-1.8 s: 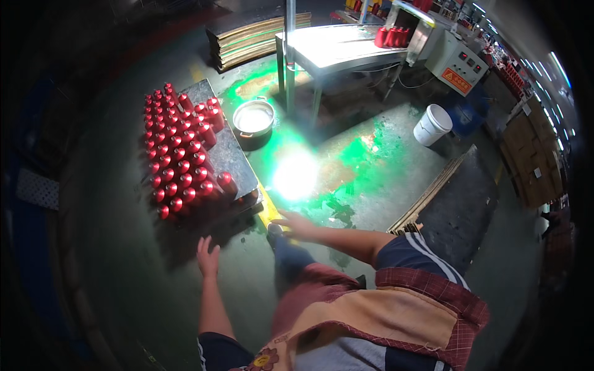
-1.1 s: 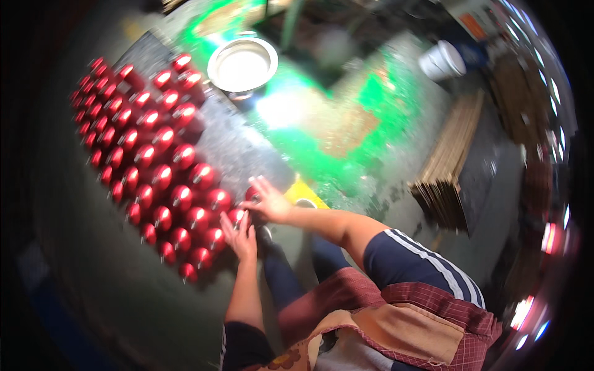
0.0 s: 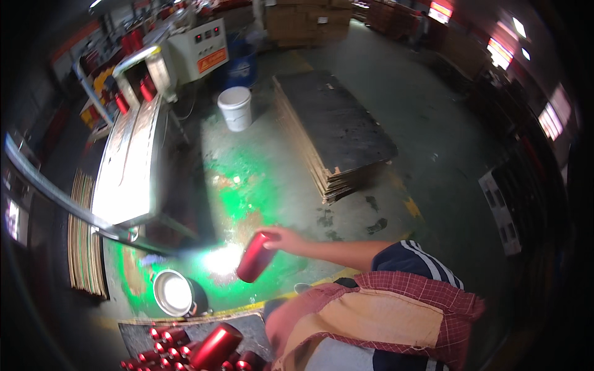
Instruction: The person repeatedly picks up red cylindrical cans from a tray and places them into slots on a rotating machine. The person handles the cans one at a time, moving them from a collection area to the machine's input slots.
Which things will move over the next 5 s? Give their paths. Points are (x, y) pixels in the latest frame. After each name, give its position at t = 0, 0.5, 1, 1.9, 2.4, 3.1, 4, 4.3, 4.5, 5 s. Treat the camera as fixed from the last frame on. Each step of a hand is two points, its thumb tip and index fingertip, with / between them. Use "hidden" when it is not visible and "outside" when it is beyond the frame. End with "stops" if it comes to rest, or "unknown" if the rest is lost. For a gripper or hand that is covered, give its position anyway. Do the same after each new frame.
red metal bottle: (256, 257) (128, 277) (95, 286) (125, 146) (129, 126) (136, 109) (132, 89) stops
red metal bottle: (215, 348) (158, 345) (136, 330) (121, 223) (123, 139) (168, 143) stops
red metal bottle: hidden hidden hidden hidden (113, 112) (113, 112) (118, 102) (130, 90) (137, 74) (145, 56)
left hand: (199, 350)/(190, 346) (151, 337)/(152, 333) (138, 331)/(134, 321) (104, 221)/(107, 218) (130, 138)/(126, 133) (119, 125)/(113, 122) (112, 111)/(123, 105) (124, 103)/(138, 91) (132, 88)/(143, 82) (141, 67)/(147, 66)
right hand: (265, 246)/(257, 231) (130, 251)/(129, 259) (101, 277)/(101, 286) (129, 135)/(128, 132) (128, 132)/(124, 128) (139, 115)/(134, 112) (124, 94)/(122, 102) (132, 83)/(131, 93) (140, 68)/(137, 77) (152, 51)/(145, 61)

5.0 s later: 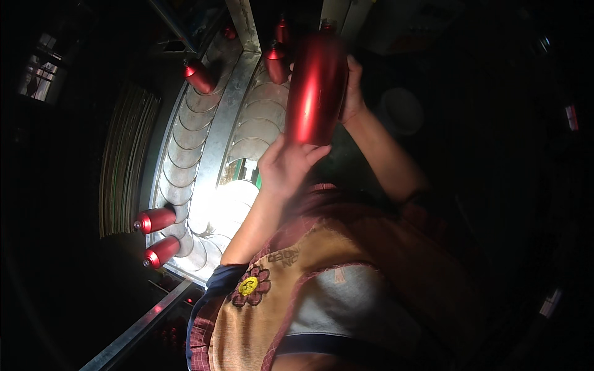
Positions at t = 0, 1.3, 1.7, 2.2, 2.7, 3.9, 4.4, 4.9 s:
red metal bottle: (316, 88) (400, 8) outside outside hidden hidden hidden hidden
red metal bottle: (229, 32) (229, 32) (234, 34) (224, 33) outside outside outside outside
left hand: (280, 133)/(305, 116) (245, 34)/(224, 34) (241, 48)/(221, 37) (232, 43)/(223, 41) outside outside outside outside
right hand: (352, 51)/(303, 52) (431, 5)/outside unknown

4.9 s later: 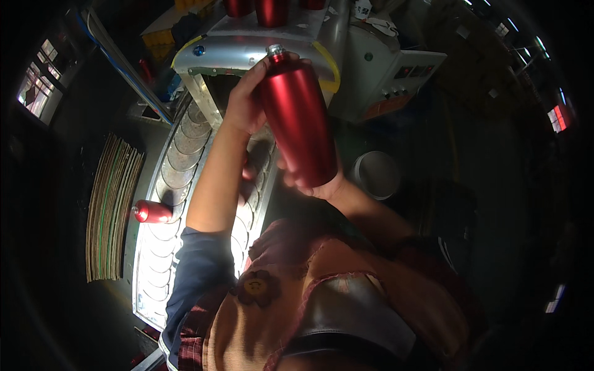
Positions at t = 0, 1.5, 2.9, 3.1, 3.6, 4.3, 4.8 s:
red metal bottle: (299, 121) (204, 2) hidden hidden hidden hidden hidden
red metal bottle: hidden hidden hidden (190, 370) (190, 370) outside outside
left hand: (256, 59)/(293, 55) outside outside outside outside outside outside
right hand: (314, 128)/(284, 144) (353, 149)/(351, 130) outside outside outside outside/(182, 370) (166, 362)/(166, 368)

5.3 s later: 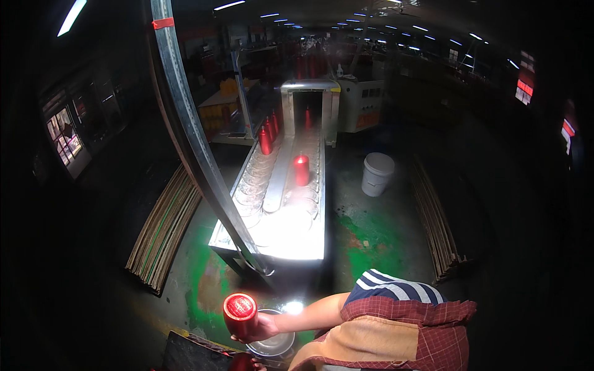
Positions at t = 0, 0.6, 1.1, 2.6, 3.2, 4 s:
red metal bottle: (241, 315) (367, 235) (401, 198) (343, 88) (343, 88) hidden
red metal bottle: (243, 363) (299, 294) (347, 202) (346, 86) (346, 86) hidden
left hand: (234, 346)/(238, 339) (291, 282)/(294, 282) (327, 208)/(327, 210) (311, 139)/(308, 134) (347, 193)/(343, 192) (298, 340)/(282, 344)
right hand: (237, 313)/(230, 327) (353, 243)/(339, 242) (396, 202)/(384, 201) (343, 143)/(340, 138) (361, 183)/(356, 183) (277, 300)/(261, 303)

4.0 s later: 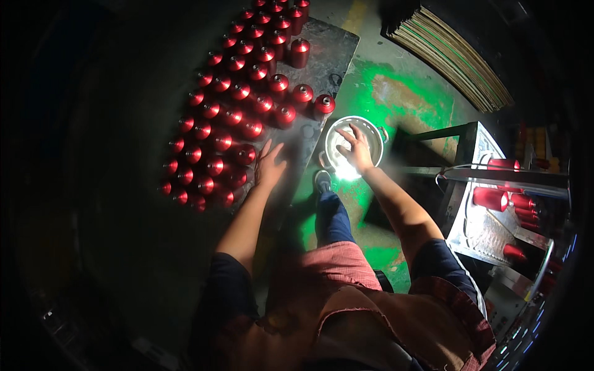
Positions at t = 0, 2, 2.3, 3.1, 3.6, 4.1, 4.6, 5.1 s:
red metal bottle: (324, 105) (466, 238) (473, 279) (521, 251) (526, 271) hidden hidden hidden
red metal bottle: (285, 116) (313, 178) (341, 230) (512, 246) (521, 267) hidden hidden hidden
left hand: (281, 165)/(279, 145) (316, 142)/(337, 148) (348, 193)/(362, 198) (513, 243)/(516, 241) (520, 261)/(523, 260) (477, 265)/(474, 261) (383, 252)/(383, 249) (304, 168)/(303, 163)
right hand: (339, 150)/(337, 129) (460, 223)/(454, 212) (466, 280)/(465, 271) (515, 234)/(518, 232) (461, 313)/(465, 311) (482, 271)/(486, 267) (450, 244)/(451, 232) (466, 150)/(466, 132)

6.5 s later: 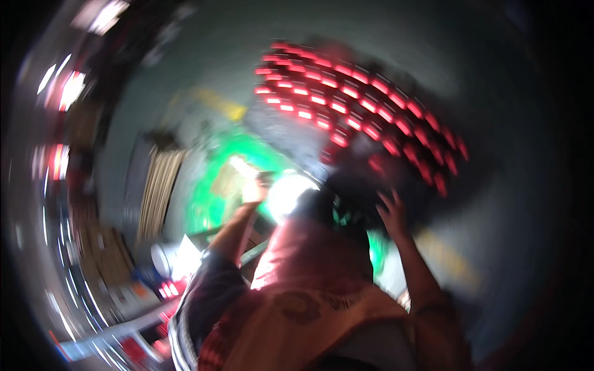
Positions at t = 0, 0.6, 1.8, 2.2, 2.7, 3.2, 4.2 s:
red metal bottle: (329, 154) (329, 154) (322, 160) (293, 225) (256, 230) (257, 229) (263, 359)
red metal bottle: (379, 165) (379, 165) (385, 177) (362, 211) (281, 225) (295, 221) (260, 325)
left hand: (267, 184)/(267, 183) (340, 171)/(347, 157) (332, 165)/(329, 154) (268, 210)/(282, 202) (258, 219)/(269, 212) (256, 221)/(267, 213) (246, 354)/(249, 349)
right hand: (379, 209)/(381, 193) (386, 178)/(383, 163) (383, 182)/(383, 170) (382, 202)/(379, 190) (284, 219)/(276, 209) (282, 210)/(268, 209) (253, 320)/(253, 324)

